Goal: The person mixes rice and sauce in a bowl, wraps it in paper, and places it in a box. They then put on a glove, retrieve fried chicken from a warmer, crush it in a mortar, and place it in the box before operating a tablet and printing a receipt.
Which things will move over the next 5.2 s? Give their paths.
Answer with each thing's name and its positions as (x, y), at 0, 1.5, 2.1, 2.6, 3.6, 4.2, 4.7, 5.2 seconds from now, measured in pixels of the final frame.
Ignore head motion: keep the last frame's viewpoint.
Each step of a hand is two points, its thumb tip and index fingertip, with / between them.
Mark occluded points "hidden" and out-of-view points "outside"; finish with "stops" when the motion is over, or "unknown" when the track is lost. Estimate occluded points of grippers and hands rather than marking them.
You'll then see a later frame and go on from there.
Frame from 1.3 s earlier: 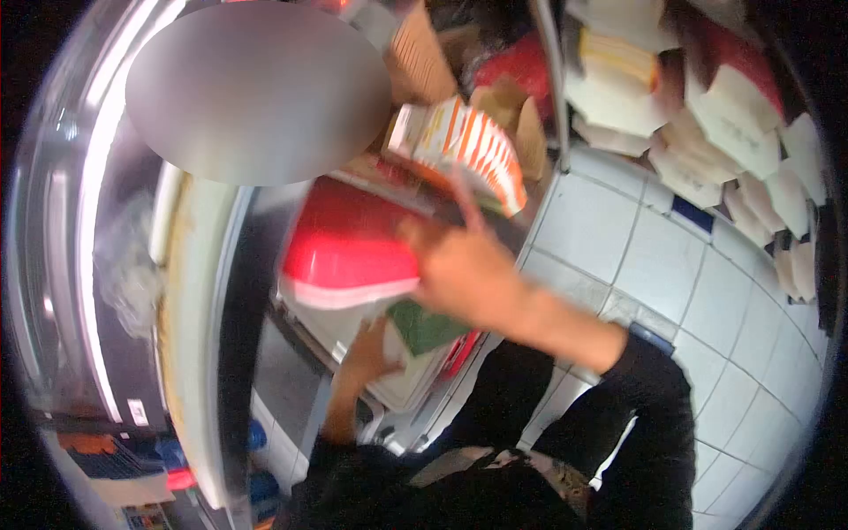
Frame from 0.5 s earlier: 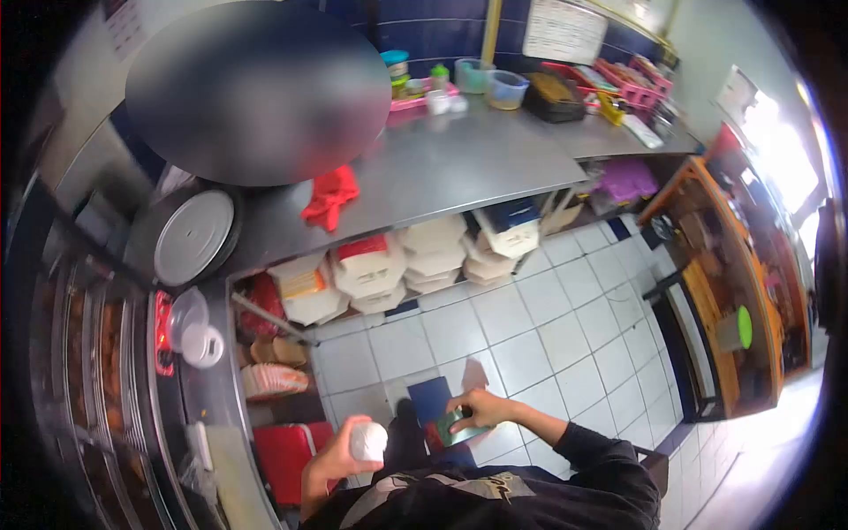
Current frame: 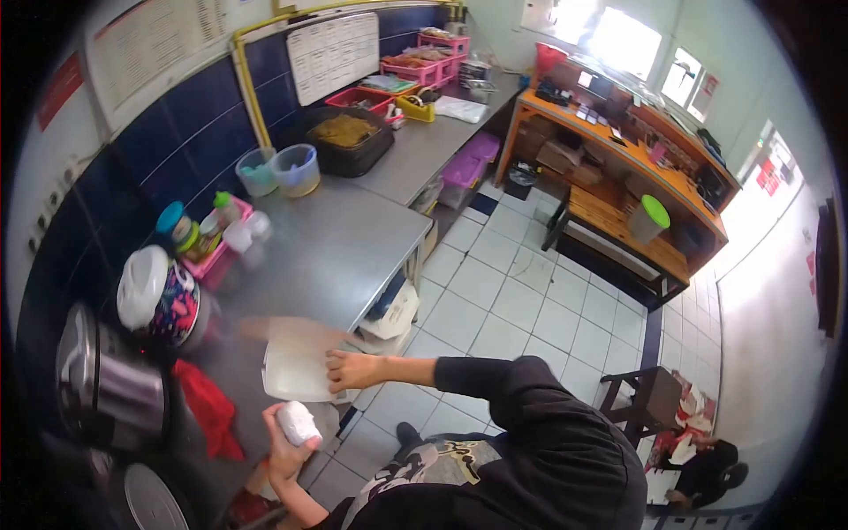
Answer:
red and white paper takeaway box: (302, 363) (234, 311) stops
white rice ball: (298, 423) (310, 245) (323, 232) (299, 245) (340, 244) (326, 222) (333, 236) (333, 236)
white rice wrapper: (298, 423) (309, 218) (321, 208) (301, 222) (313, 217) (300, 196) (275, 208) (309, 281)
blue plastic rice scoop: (297, 174) (297, 174) (297, 174) (297, 174) (297, 174) (297, 174) (297, 174) (326, 216)
left hand: (322, 441)/(288, 406) (312, 208)/(293, 210) (301, 206)/(302, 210) (276, 215)/(294, 209) (301, 219)/(306, 219) (307, 205)/(283, 205) (254, 209)/(247, 208) (293, 283)/(273, 285)
right hand: (344, 386)/(338, 387) (311, 201)/(308, 199) (333, 181)/(324, 188) (316, 200)/(313, 201) (323, 195)/(322, 193) (298, 167)/(299, 165) (318, 192)/(317, 190) (330, 191)/(325, 189)

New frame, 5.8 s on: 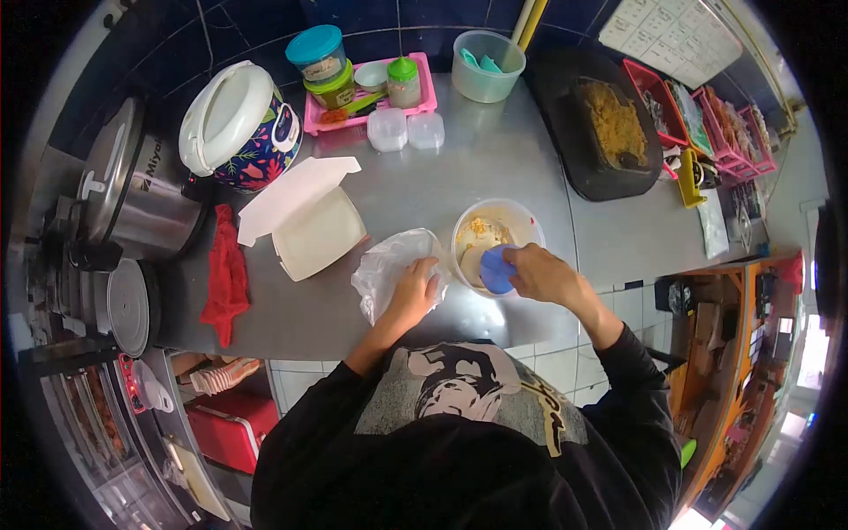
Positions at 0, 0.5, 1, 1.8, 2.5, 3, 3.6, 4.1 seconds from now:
white rice wrapper: (395, 270) (396, 278) (396, 278) (409, 263) (433, 279) stops
translucent plastic mixing bowl: (497, 246) (497, 246) (497, 246) (517, 240) (500, 243) (498, 243) (502, 253) (502, 253)
blue plastic rice scoop: (498, 268) (495, 251) (470, 259) (591, 209) (602, 250) (578, 179) (573, 177) (569, 191)
orange sauce packet: (334, 117) (334, 117) (334, 117) (334, 117) (354, 105) (376, 93) (514, 231) (508, 235)
left hand: (437, 279)/(435, 263) (448, 285)/(444, 262) (443, 280)/(443, 261) (455, 284)/(456, 249) (341, 124)/(341, 117) (376, 80)/(369, 77) (508, 214)/(514, 191) (525, 215)/(522, 209)
right hand: (513, 277)/(506, 261) (520, 260)/(521, 245) (486, 261)/(484, 250) (566, 254)/(575, 246) (578, 270)/(585, 262) (533, 215)/(547, 198) (533, 227)/(555, 224) (532, 236)/(554, 231)

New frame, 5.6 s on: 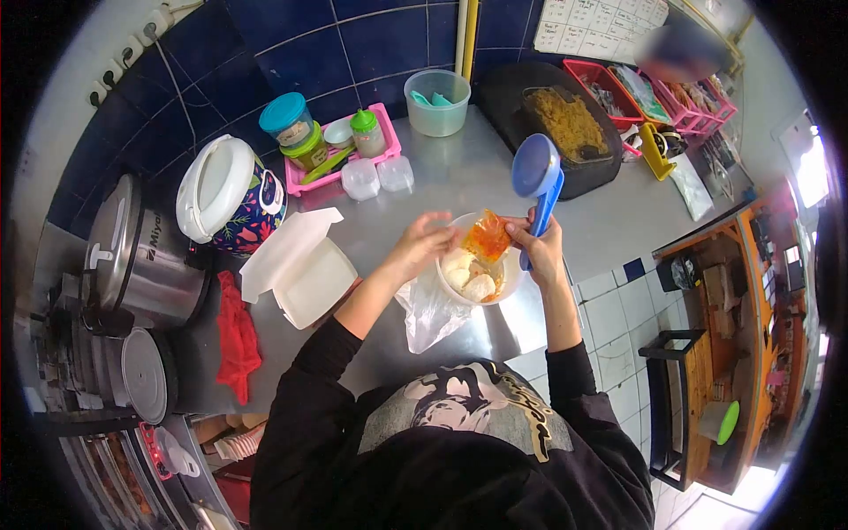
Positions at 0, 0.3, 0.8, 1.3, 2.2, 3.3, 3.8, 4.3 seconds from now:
blue plastic rice scoop: (539, 178) (522, 183) (510, 191) (504, 193) (503, 199) (489, 199) (479, 198) (478, 201)
orange sauce packet: (486, 237) (479, 243) (477, 249) stops
left hand: (450, 229)/(448, 216) (459, 230)/(458, 211) (470, 234)/(470, 229) (477, 237)/(479, 236) (476, 228)/(478, 229) (478, 241)/(478, 236) stops
right hand: (509, 225)/(528, 217) (499, 230)/(515, 221) (492, 239)/(507, 224) (491, 245)/(501, 221) (491, 255)/(507, 235) (482, 256)/(503, 235) (474, 255)/(497, 234) (474, 257)/(494, 235)

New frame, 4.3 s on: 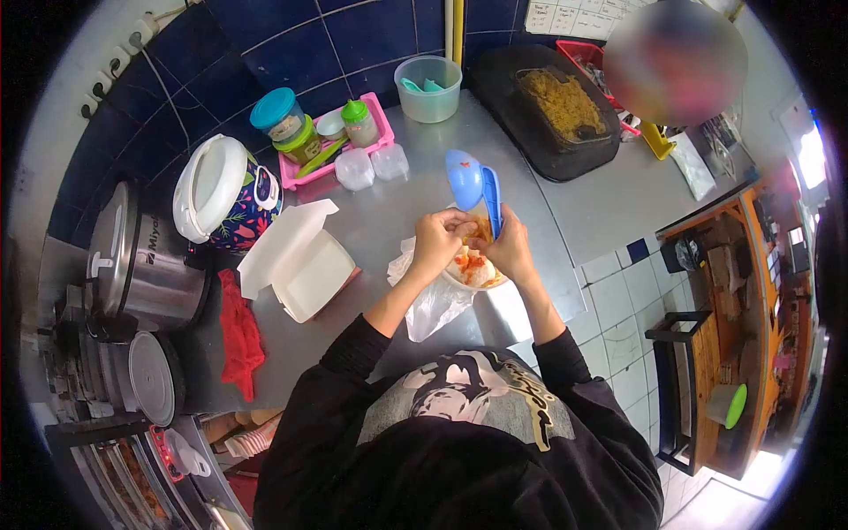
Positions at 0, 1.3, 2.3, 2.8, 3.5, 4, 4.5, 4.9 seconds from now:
blue plastic rice scoop: (472, 184) (481, 191) (682, 260) (691, 363) (667, 351) (670, 295) (463, 350) (236, 339)
orange sauce packet: (470, 233) (476, 242) (645, 192) (706, 259) hidden hidden hidden hidden
red cloth: (240, 337) (240, 337) (240, 337) (240, 337) (240, 337) (240, 337) (240, 337) (235, 353)
left hand: (473, 224)/(471, 222) (470, 233)/(467, 230) (642, 194)/(638, 193) (705, 253)/(702, 253) (599, 311)/(594, 310) (627, 347)/(631, 336) (408, 425)/(394, 418) (246, 350)/(231, 351)
right hand: (470, 242)/(489, 219) (481, 248)/(502, 225) (671, 280)/(673, 281) (682, 360)/(682, 367) (659, 351)/(660, 356) (653, 310)/(657, 308) (467, 380)/(467, 366) (268, 355)/(262, 340)

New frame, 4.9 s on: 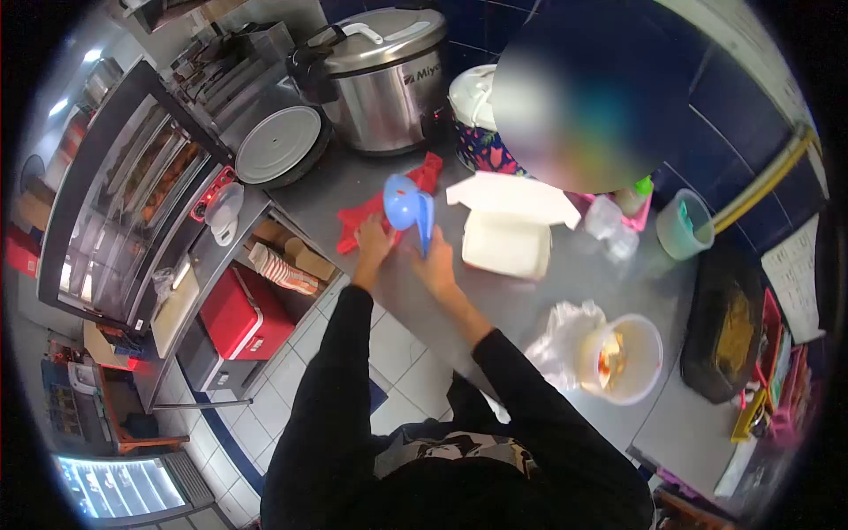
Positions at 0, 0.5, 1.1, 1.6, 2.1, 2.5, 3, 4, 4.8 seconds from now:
blue plastic rice scoop: (408, 208) (390, 205) (633, 350) (634, 350) (614, 369) (621, 352) (631, 371) (630, 360) (626, 355)
red cloth: (375, 212) (406, 206) (414, 203) stops
left hand: (392, 221)/(380, 208) (398, 242)/(387, 233) (576, 366)/(585, 303) (606, 399)/(615, 324) (602, 399)/(612, 327) (603, 397)/(620, 328) (608, 391)/(619, 330) stops
right hand: (414, 247)/(426, 233) (407, 240)/(421, 229) (642, 374)/(649, 357) (648, 359)/(646, 348) (633, 370)/(630, 362) (637, 360)/(636, 353) (645, 378)/(643, 369) (647, 368)/(645, 363) (641, 368)/(642, 360)

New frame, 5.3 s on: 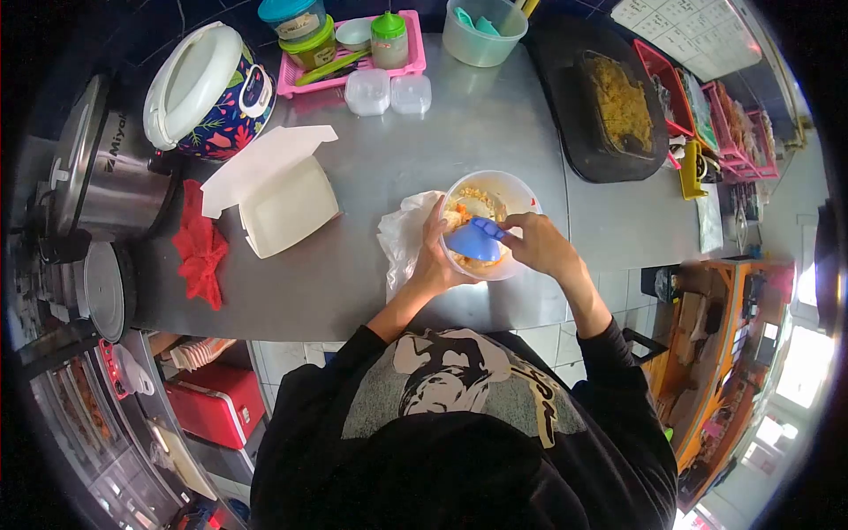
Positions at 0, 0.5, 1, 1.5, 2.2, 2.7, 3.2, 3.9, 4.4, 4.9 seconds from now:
blue plastic rice scoop: (476, 238) (477, 214) (472, 227) (493, 236) (472, 226) (492, 227) (490, 249) (475, 233) (477, 206) (478, 214)
right hand: (506, 238)/(502, 228) (499, 223)/(500, 216) (499, 227)/(495, 214) (516, 234)/(517, 230) (498, 229)/(495, 228) (534, 243)/(525, 226) (518, 229)/(520, 221) (497, 213)/(504, 214) (508, 201)/(511, 205) (500, 203)/(510, 204)

